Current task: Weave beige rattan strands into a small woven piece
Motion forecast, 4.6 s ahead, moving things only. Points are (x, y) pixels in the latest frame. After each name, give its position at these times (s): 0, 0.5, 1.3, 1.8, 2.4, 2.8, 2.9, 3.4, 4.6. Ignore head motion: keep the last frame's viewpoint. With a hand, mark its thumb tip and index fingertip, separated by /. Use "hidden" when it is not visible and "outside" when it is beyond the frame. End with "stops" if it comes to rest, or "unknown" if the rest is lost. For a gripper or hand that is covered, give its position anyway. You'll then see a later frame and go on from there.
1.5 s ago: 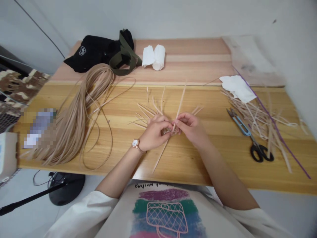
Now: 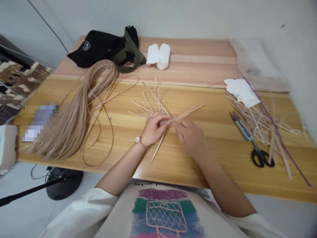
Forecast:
small woven rattan piece with loose ends: (166, 122) (165, 122) (165, 122) (164, 122) (168, 125) (168, 126) (169, 126) (169, 127) (172, 129)
left hand: (170, 122)/(171, 120) (169, 121)/(169, 121) (170, 123)/(169, 122) (169, 122)/(169, 122) (173, 126)/(172, 125) (175, 128)/(173, 127) (175, 128)/(173, 127) (174, 129)/(173, 128) (177, 132)/(175, 130)
right hand: (178, 128)/(171, 123) (166, 131)/(169, 124) (170, 132)/(170, 132) (174, 129)/(171, 128) (174, 126)/(178, 119) (173, 127)/(176, 121) (173, 127)/(174, 122) (173, 127)/(174, 128) (179, 127)/(177, 128)

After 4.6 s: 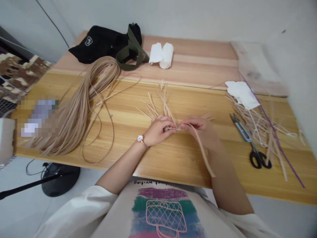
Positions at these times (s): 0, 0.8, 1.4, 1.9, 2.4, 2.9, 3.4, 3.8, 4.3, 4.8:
left hand: (177, 131)/(176, 130) (177, 128)/(174, 134) (177, 127)/(175, 128) (175, 126)/(173, 128) (175, 125)/(173, 127) (175, 124)/(172, 126) (172, 122)/(170, 127) (172, 122)/(170, 126) (174, 123)/(170, 128) (171, 121)/(169, 125)
right hand: (180, 126)/(178, 127) (178, 129)/(177, 127) (180, 131)/(178, 132) (183, 129)/(175, 127) (182, 130)/(178, 128) (178, 128)/(175, 129) (176, 130)/(172, 128) (181, 132)/(169, 128) (174, 131)/(170, 130) (178, 130)/(169, 126)

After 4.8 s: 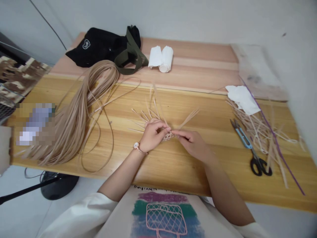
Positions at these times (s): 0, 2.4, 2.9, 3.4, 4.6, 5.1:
left hand: (172, 128)/(169, 132) (173, 129)/(170, 131) (172, 129)/(170, 131) (172, 129)/(170, 131) (172, 134)/(171, 131) (171, 134)/(169, 121)

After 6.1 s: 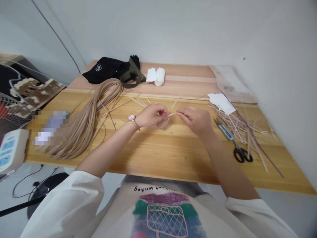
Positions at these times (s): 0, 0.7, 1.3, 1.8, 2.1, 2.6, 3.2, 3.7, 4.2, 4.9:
small woven rattan piece with loose ends: (163, 120) (166, 116) (163, 113) (162, 126) (162, 126) (159, 113) (158, 111) (159, 124) (156, 121) (158, 123)
left hand: (166, 118)/(167, 119) (170, 111)/(170, 111) (167, 111)/(170, 112) (165, 131)/(168, 133) (163, 129)/(167, 129) (158, 114)/(162, 114) (160, 103)/(160, 106) (167, 123)/(166, 123) (162, 119)/(162, 114) (163, 122)/(163, 122)
right hand: (177, 114)/(175, 114) (170, 114)/(169, 114) (171, 110)/(168, 115) (169, 128)/(170, 132) (165, 129)/(164, 128) (162, 116)/(161, 111) (160, 100)/(163, 101) (165, 112)/(166, 109) (169, 117)/(164, 118) (164, 120)/(164, 131)

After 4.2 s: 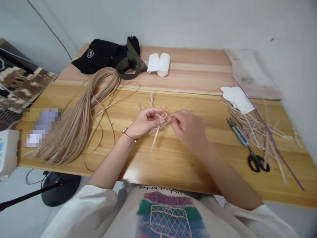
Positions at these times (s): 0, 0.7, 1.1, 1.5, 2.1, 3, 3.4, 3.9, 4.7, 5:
small woven rattan piece with loose ends: (159, 124) (161, 127) (163, 124) (160, 123) (162, 124) (165, 126) (164, 129) (162, 129) (166, 130) (165, 132)
left hand: (167, 122)/(166, 115) (168, 126)/(168, 125) (169, 126)/(169, 123) (165, 122)/(165, 121) (165, 124)/(166, 122) (167, 127)/(168, 125) (168, 130)/(169, 129) (168, 130)/(168, 130) (170, 132)/(170, 131) (171, 134)/(169, 133)
right hand: (175, 119)/(170, 119) (169, 124)/(169, 136) (169, 124)/(169, 133) (169, 131)/(168, 132) (175, 127)/(172, 123) (174, 126)/(172, 124) (170, 133)/(169, 128) (175, 130)/(165, 129) (175, 128)/(170, 126) (169, 128)/(167, 129)

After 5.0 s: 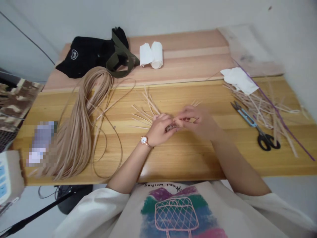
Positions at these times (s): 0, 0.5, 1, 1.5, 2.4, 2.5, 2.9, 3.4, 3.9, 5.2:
left hand: (177, 128)/(175, 127) (172, 119)/(174, 122) (171, 118)/(172, 120) (171, 120)/(173, 120) (174, 120)/(175, 121) (174, 120)/(175, 121) (174, 120)/(175, 121) (171, 118)/(172, 120) (171, 119)/(172, 121) (171, 122)/(169, 107)
right hand: (176, 122)/(173, 123) (174, 115)/(172, 119) (177, 120)/(173, 121) (182, 122)/(171, 121) (179, 125)/(177, 124) (179, 125)/(177, 125) (184, 123)/(174, 126) (182, 125)/(170, 124) (177, 126)/(171, 127) (173, 127)/(172, 126)

